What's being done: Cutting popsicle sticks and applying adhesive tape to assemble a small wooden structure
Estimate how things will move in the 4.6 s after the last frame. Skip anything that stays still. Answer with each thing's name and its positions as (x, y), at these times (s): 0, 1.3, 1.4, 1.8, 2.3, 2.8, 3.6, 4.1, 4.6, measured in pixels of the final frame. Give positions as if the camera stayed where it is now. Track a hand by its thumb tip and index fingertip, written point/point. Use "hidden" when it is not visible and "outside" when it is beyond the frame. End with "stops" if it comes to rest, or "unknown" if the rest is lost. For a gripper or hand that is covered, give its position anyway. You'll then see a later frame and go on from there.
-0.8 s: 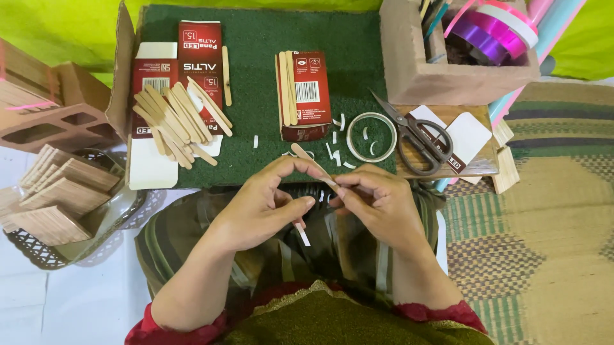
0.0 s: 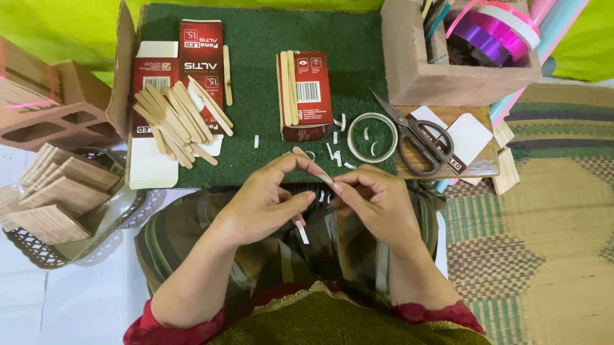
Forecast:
wooden popsicle stick with tape: (319, 171) (317, 171) (317, 171) (318, 177) (315, 184) (312, 185) (313, 185) (320, 195) (325, 189)
small white tape strip: (302, 233) (301, 215) (302, 213) (320, 189) (343, 159) (341, 155) (333, 154) (335, 157) (314, 152)
left hand: (311, 195)/(322, 175) (296, 182)/(313, 169) (299, 184)/(313, 169) (319, 201)/(314, 161) (327, 201)/(330, 185) (326, 197)/(325, 189) (325, 197)/(324, 185) (334, 203)/(333, 193) (315, 186)/(325, 188)
right hand: (334, 186)/(330, 180) (331, 181)/(329, 183) (332, 183)/(330, 185) (335, 192)/(334, 194) (333, 199)/(334, 202) (331, 199)/(330, 201) (335, 193)/(325, 201) (335, 195)/(336, 205) (333, 188)/(351, 203)

